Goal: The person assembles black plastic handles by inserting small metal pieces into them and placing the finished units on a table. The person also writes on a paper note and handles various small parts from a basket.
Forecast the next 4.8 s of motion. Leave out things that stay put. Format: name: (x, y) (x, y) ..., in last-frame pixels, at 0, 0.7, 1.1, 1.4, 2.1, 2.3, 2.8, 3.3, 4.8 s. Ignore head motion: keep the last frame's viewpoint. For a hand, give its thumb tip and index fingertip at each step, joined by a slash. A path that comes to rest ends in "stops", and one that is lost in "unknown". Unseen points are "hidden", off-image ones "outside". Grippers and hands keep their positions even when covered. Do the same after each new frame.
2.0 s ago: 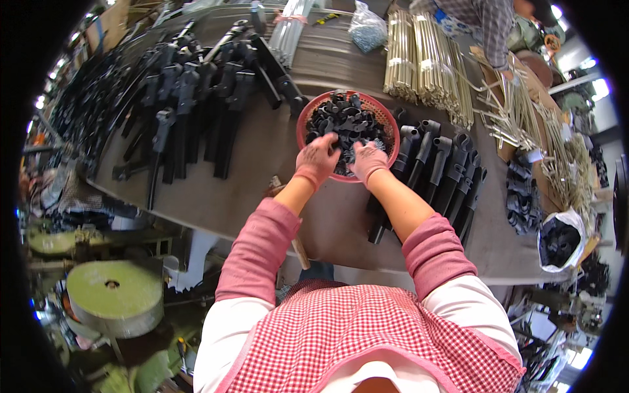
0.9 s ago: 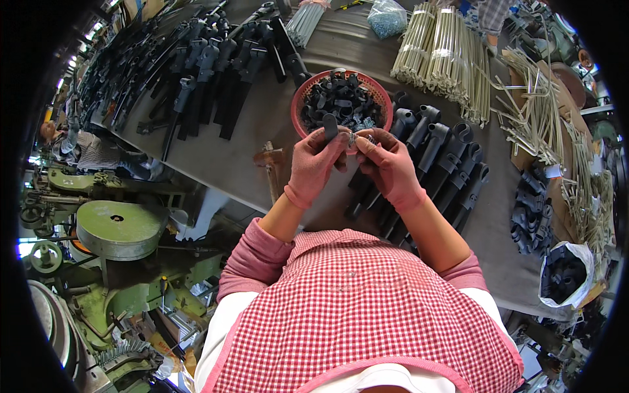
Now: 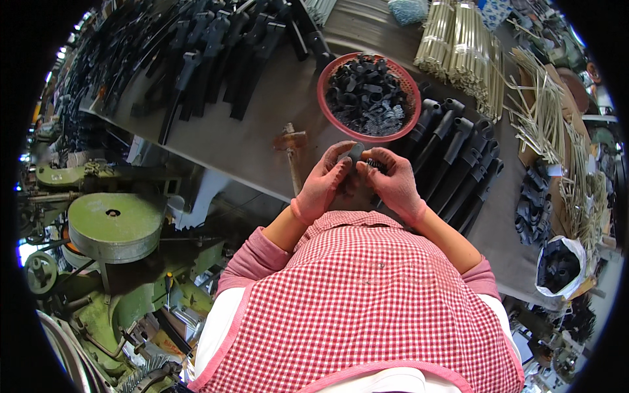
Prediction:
black plastic clamp piece: (354, 152) (319, 148) (264, 150) stops
black plastic clamp piece: hidden hidden hidden hidden (373, 165) (366, 174) (349, 159) (359, 159) (240, 162)
bunch of small metal springs: (371, 163) (335, 158) (359, 164) (384, 174) (393, 161) (388, 170) (402, 148) (385, 162) hidden
left hand: (343, 158)/(351, 145) (306, 155)/(317, 148) (253, 156)/(253, 157) (327, 92)/(337, 88) (382, 162)/(390, 150) (374, 165)/(381, 159) (356, 151)/(364, 158) (363, 149)/(366, 164) (245, 171)/(243, 163)
right hand: (360, 165)/(359, 159) (325, 161)/(323, 162) (354, 152)/(356, 164) (393, 158)/(383, 157) (404, 151)/(391, 158) (399, 155)/(383, 164) (402, 159)/(399, 152) (382, 166)/(378, 160) (288, 170)/(306, 166)

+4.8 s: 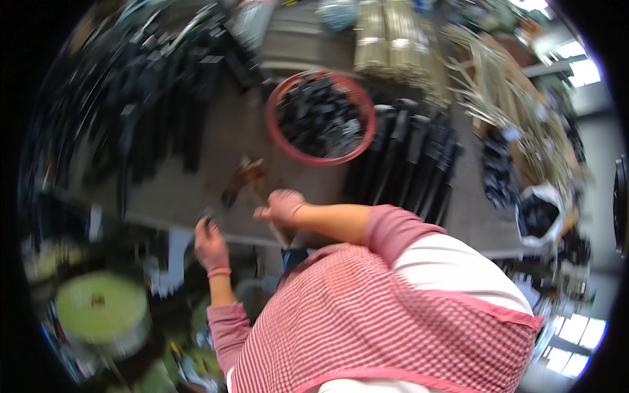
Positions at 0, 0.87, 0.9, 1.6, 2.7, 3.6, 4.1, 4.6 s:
wooden-handled hammer: (259, 192) (469, 215) (468, 213) (470, 208) stops
black plastic clamp piece: (208, 217) (201, 198) stops
black plastic clamp piece: hidden hidden hidden (348, 118) hidden (244, 207) stops
black plastic clamp piece: hidden hidden hidden hidden hidden (344, 146) (354, 152) (337, 157)
bunch of small metal springs: hidden hidden hidden hidden (361, 203) (368, 173) (385, 170) (397, 168)
left hand: (215, 225)/(211, 217) (314, 123)/(324, 108) (314, 121)/(322, 107) (349, 112)/(350, 113) (260, 198)/(251, 191) (365, 175)/(359, 153) (375, 178)/(369, 162) (358, 176)/(355, 163)
right hand: (258, 212)/(274, 203) (459, 217)/(457, 224) (461, 218)/(457, 223) (402, 149)/(395, 145) (365, 193)/(360, 202) (381, 179)/(366, 173) (397, 174)/(384, 168) (398, 174)/(388, 171)

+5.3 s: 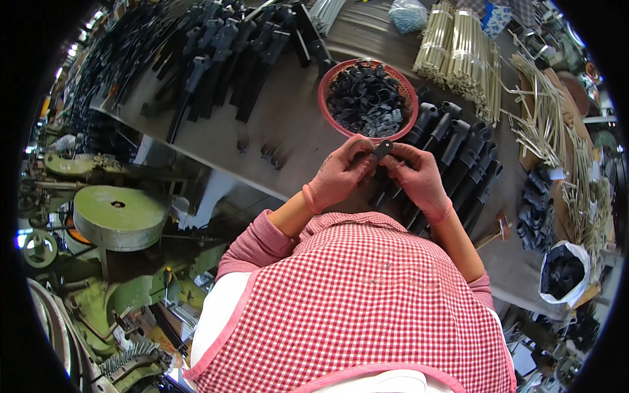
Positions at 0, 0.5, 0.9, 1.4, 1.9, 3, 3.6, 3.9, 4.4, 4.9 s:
black plastic clamp piece: (381, 150) (297, 170) (294, 170) (291, 170) stops
black plastic clamp piece: hidden hidden hidden (370, 112) (377, 128) (381, 129) (381, 144) (379, 143) (375, 132) (334, 138)
bunch of small metal springs: hidden hidden (392, 168) (399, 137) (393, 150) (389, 155) (384, 168) (382, 168) (383, 157) (387, 113)
left hand: (370, 157)/(376, 147) (301, 177)/(297, 171) (350, 116)/(345, 112) (371, 128)/(370, 117) (381, 150)/(380, 134) (378, 154)/(379, 137) (376, 169)/(380, 151) (375, 170)/(379, 152) (376, 159)/(379, 143) (329, 143)/(332, 144)
right hand: (384, 160)/(377, 150) (368, 172)/(363, 168) (397, 162)/(387, 166) (411, 141)/(398, 142) (399, 154)/(388, 155) (394, 167)/(392, 162) (388, 175)/(381, 177) (382, 181)/(380, 179) (388, 170)/(386, 166) (383, 113)/(390, 113)

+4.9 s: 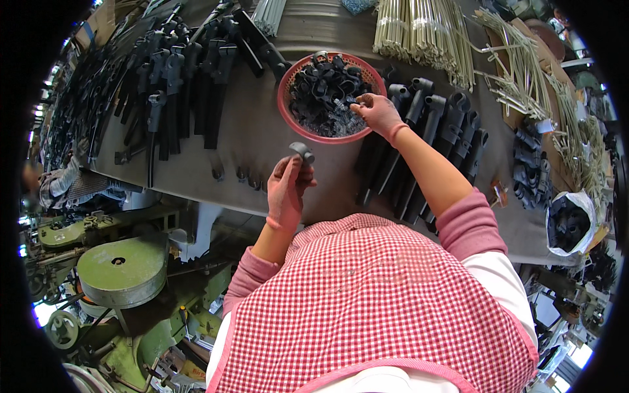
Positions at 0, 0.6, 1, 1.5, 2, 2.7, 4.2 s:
black plastic clamp piece: (302, 152) (315, 123) (332, 105) (333, 129) (310, 156) (344, 137) (206, 181)
bunch of small metal springs: (354, 106) (372, 102) (346, 112) hidden hidden hidden hidden
left hand: (297, 159)/(301, 159) (315, 131)/(322, 125) (342, 119)/(341, 105) (345, 138)/(341, 135) (333, 151)/(332, 147) (337, 146)/(337, 145) (203, 184)/(203, 188)
right hand: (350, 108)/(357, 105) (375, 93)/(371, 93) (359, 101)/(349, 100) (355, 137)/(351, 131) (347, 149)/(333, 137) (356, 140)/(353, 137) (304, 148)/(304, 151)

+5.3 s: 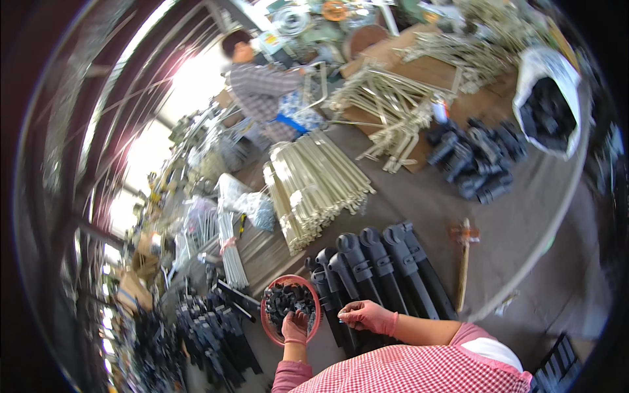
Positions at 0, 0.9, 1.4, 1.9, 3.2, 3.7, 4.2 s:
black plastic clamp piece: hidden (264, 345) (266, 341) (266, 340) (278, 361) (291, 362) (325, 375)
left hand: (291, 313)/(291, 313) (269, 350)/(270, 347) (269, 346)/(270, 342) (266, 346)/(272, 341) (280, 367)/(282, 363) (292, 372)/(291, 359) (286, 369)/(282, 365)
right hand: (341, 315)/(341, 316) (267, 348)/(272, 350) (261, 342)/(264, 341) (265, 345)/(268, 343) (281, 365)/(283, 363) (299, 374)/(297, 365) (327, 380)/(329, 373)

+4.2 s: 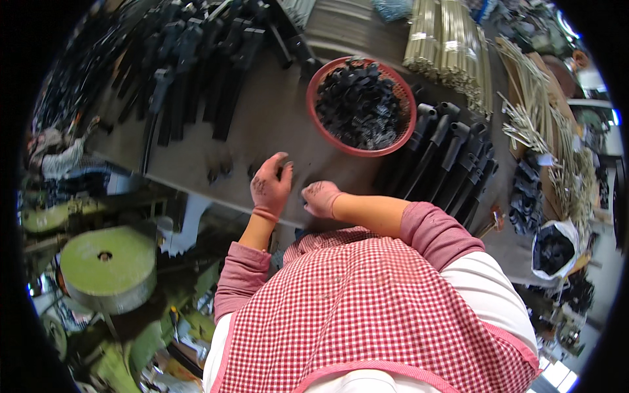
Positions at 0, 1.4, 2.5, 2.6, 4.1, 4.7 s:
black plastic clamp piece: (306, 198) hidden (324, 193) stops
black plastic clamp piece: hidden (412, 167) (348, 195) (355, 192) (324, 202) (324, 202)
left hand: (292, 165)/(287, 155) (398, 174)/(406, 165) (331, 130)/(338, 125) (334, 122)/(343, 119) (294, 163)/(289, 159) (323, 124)/(323, 118)
right hand: (307, 207)/(313, 199) (429, 190)/(422, 177) (350, 200)/(344, 198) (361, 199)/(351, 198) (378, 150)/(380, 142) (369, 136)/(373, 127)

